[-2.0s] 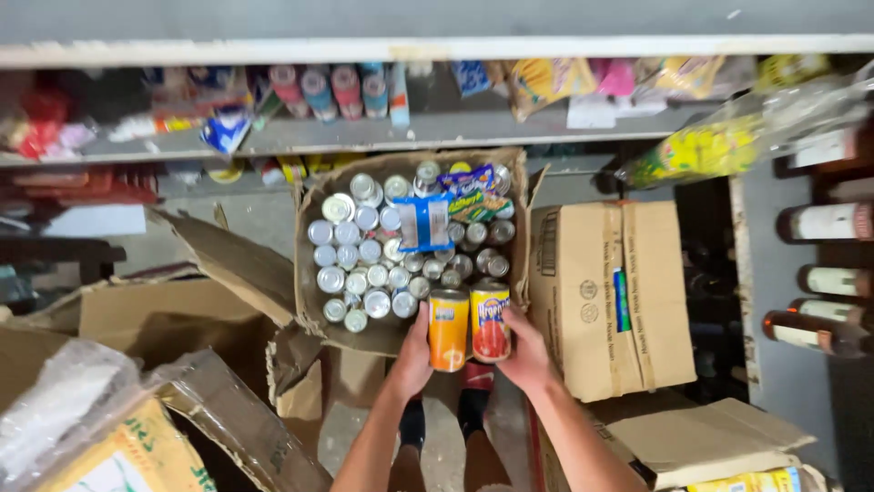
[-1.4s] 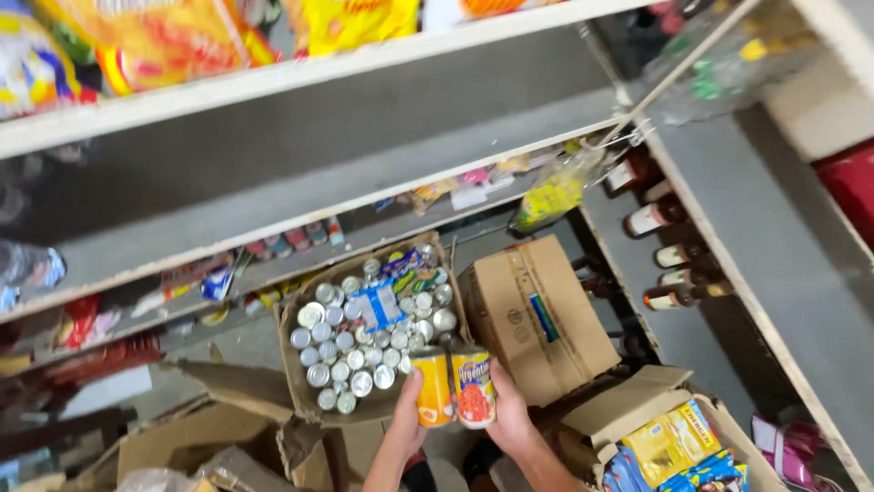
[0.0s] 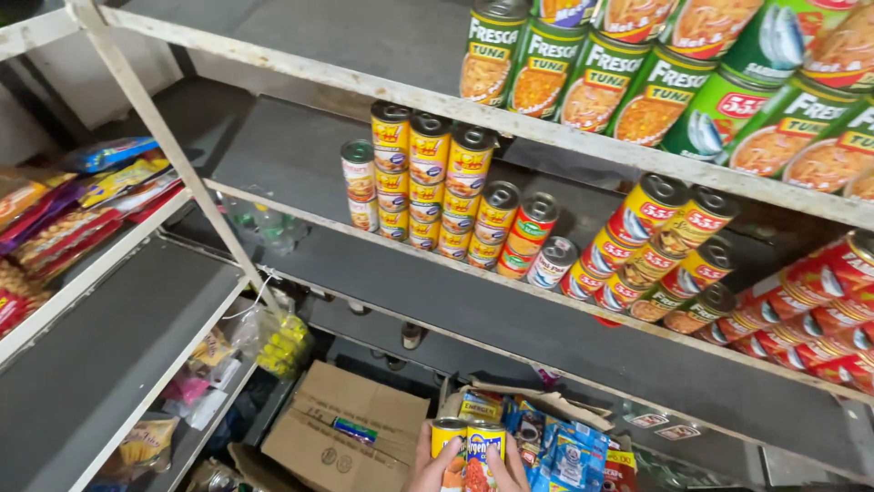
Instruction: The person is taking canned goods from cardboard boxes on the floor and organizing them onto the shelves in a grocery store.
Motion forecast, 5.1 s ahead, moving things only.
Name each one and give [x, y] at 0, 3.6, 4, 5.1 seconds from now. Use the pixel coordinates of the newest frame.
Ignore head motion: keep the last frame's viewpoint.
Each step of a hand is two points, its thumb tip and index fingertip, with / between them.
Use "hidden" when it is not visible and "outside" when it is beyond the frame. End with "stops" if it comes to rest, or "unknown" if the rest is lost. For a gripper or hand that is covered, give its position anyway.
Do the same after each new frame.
Argentina corned beef can: [483, 459] outside outside outside
orange-yellow Argentina meat loaf can: [448, 455] hidden [365, 344] [407, 31]
right hand: [492, 448]/[494, 425] outside outside [409, 115]/[446, 65]

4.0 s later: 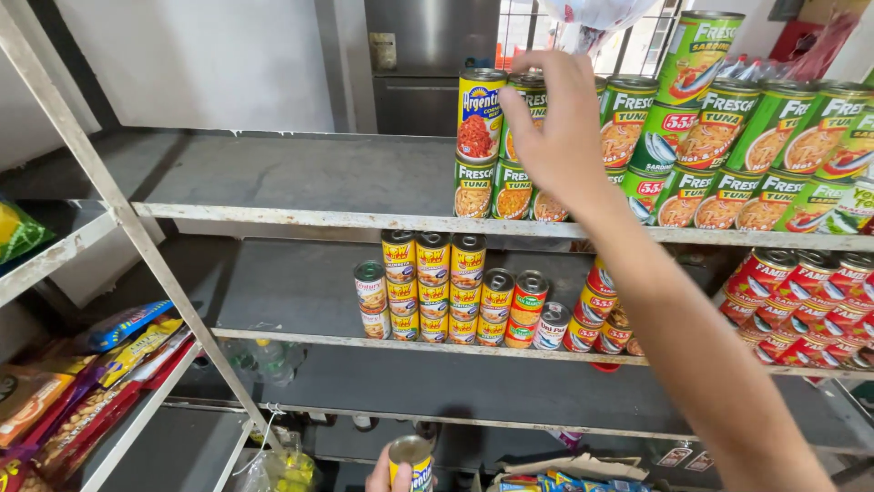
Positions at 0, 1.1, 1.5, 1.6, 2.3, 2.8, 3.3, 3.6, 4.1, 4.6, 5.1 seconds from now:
orange-yellow Argentina meat loaf can: [411, 465] [433, 181] [435, 152] [437, 160] [450, 168] [445, 173] [501, 210] stops
left hand: [405, 456]/[412, 435] [455, 203]/[425, 166] [453, 168]/[426, 132] [454, 174]/[432, 144] [466, 199]/[440, 165] [461, 206]/[440, 168] [438, 265]/[401, 221] [433, 441]/[421, 411] outside outside outside
right hand: [506, 103]/[519, 76] [440, 241]/[464, 199] [467, 275]/[482, 250] [477, 287]/[490, 263] [495, 316]/[505, 294] [496, 329]/[503, 306] [481, 377]/[484, 354] [451, 449]/[448, 423] outside outside outside

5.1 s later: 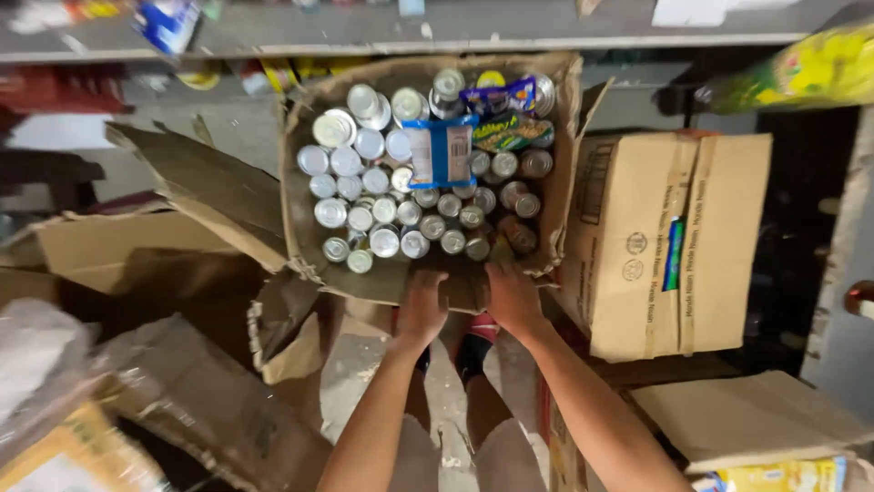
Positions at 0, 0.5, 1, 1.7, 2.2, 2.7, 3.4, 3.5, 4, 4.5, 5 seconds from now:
Argentina corned beef can: hidden hidden [441, 257] outside outside outside hidden hidden hidden hidden hidden
Argentina corned beef can: hidden hidden [468, 258] outside outside outside outside outside hidden hidden hidden
left hand: [442, 294]/[443, 273] [437, 236]/[437, 223] [439, 276]/[432, 239] [489, 401]/[520, 426] unknown
right hand: [485, 287]/[489, 267] [458, 261]/[463, 228] [463, 272]/[466, 238] outside outside outside outside outside unknown

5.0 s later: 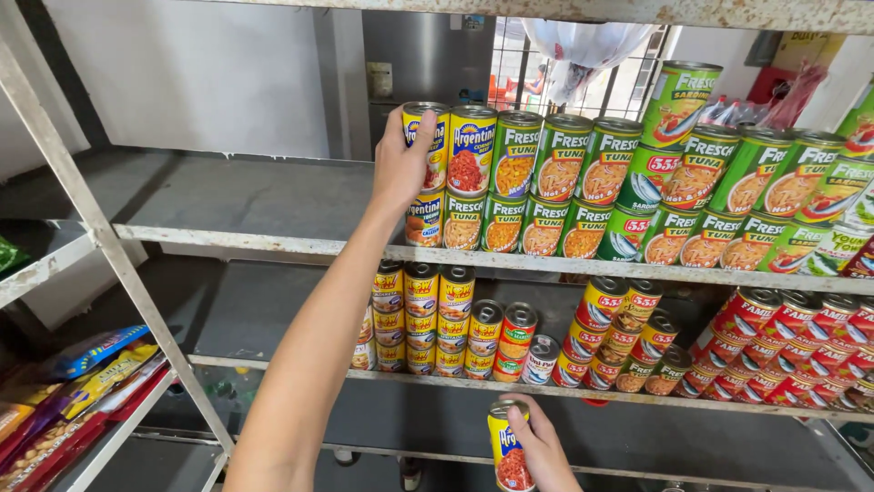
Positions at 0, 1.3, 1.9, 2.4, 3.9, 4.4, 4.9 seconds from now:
Argentina corned beef can: [425, 146] [427, 157] [440, 160] stops
Argentina corned beef can: [511, 447] [512, 477] [447, 373] [383, 245] [395, 220] [394, 210] [394, 210]
left hand: [430, 112]/[420, 107] [448, 196]/[419, 160] [423, 362]/[402, 317] [397, 276]/[367, 229] [409, 250]/[369, 200] outside/[330, 476] outside
right hand: [511, 409]/[502, 401] [513, 438]/[502, 431] [456, 348]/[451, 326] [390, 264]/[406, 232] [421, 332]/[430, 310] outside/[363, 471] outside

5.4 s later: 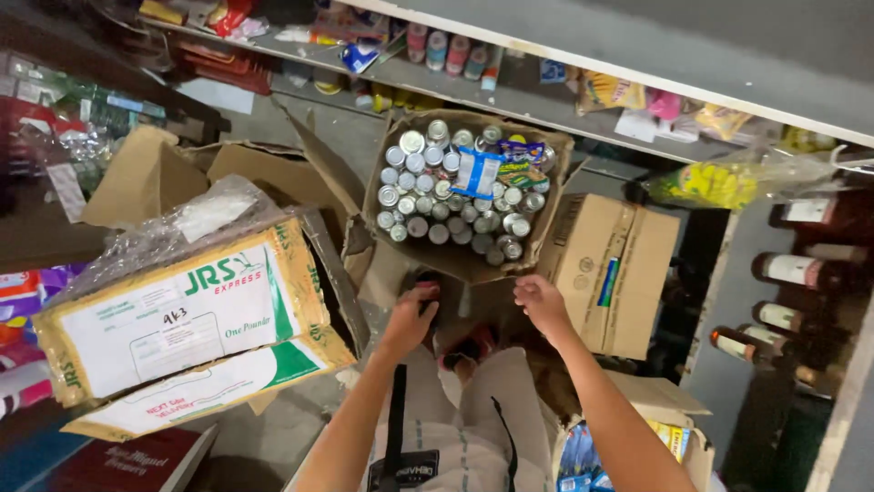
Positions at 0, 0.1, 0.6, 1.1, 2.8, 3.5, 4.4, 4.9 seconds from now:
orange-yellow Argentina meat loaf can: hidden hidden hidden [460, 205] outside outside hidden hidden
Argentina corned beef can: hidden hidden hidden [491, 203] outside outside outside outside
left hand: [435, 303]/[432, 287] [434, 295]/[427, 281] [454, 231]/[453, 210] [463, 218]/[458, 199] [754, 465]/outside outside unknown
right hand: [517, 287]/[517, 283] [497, 288]/[498, 286] [483, 225]/[491, 216] [480, 209]/[494, 198] outside outside outside outside

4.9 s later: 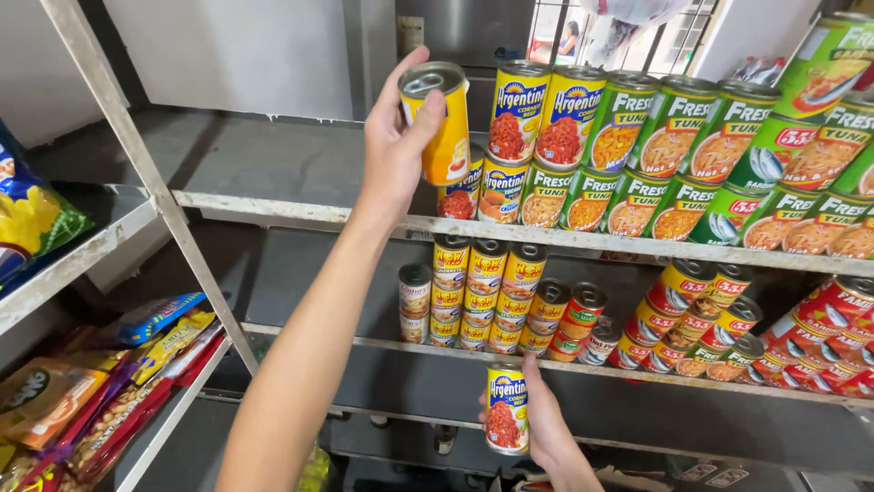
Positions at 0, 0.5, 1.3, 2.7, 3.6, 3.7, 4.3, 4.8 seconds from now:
orange-yellow Argentina meat loaf can: [438, 124] [478, 118] [475, 101] [471, 96] [485, 102] stops
Argentina corned beef can: [507, 409] [532, 423] [522, 416] [516, 264] [499, 234] [489, 227] [431, 157] [437, 162]
left hand: [438, 97]/[423, 50] [482, 82]/[479, 56] [490, 110]/[468, 75] [476, 136]/[461, 109] [514, 253]/[479, 202] [506, 246]/[476, 192] [447, 170]/[415, 136] [456, 178]/[420, 141]
right hand: [534, 356]/[494, 384] [558, 366]/[521, 392] [545, 362]/[510, 389] [554, 201]/[498, 232] [548, 189]/[506, 182] [532, 182]/[494, 178] [537, 203]/[511, 208] [532, 222]/[510, 232]

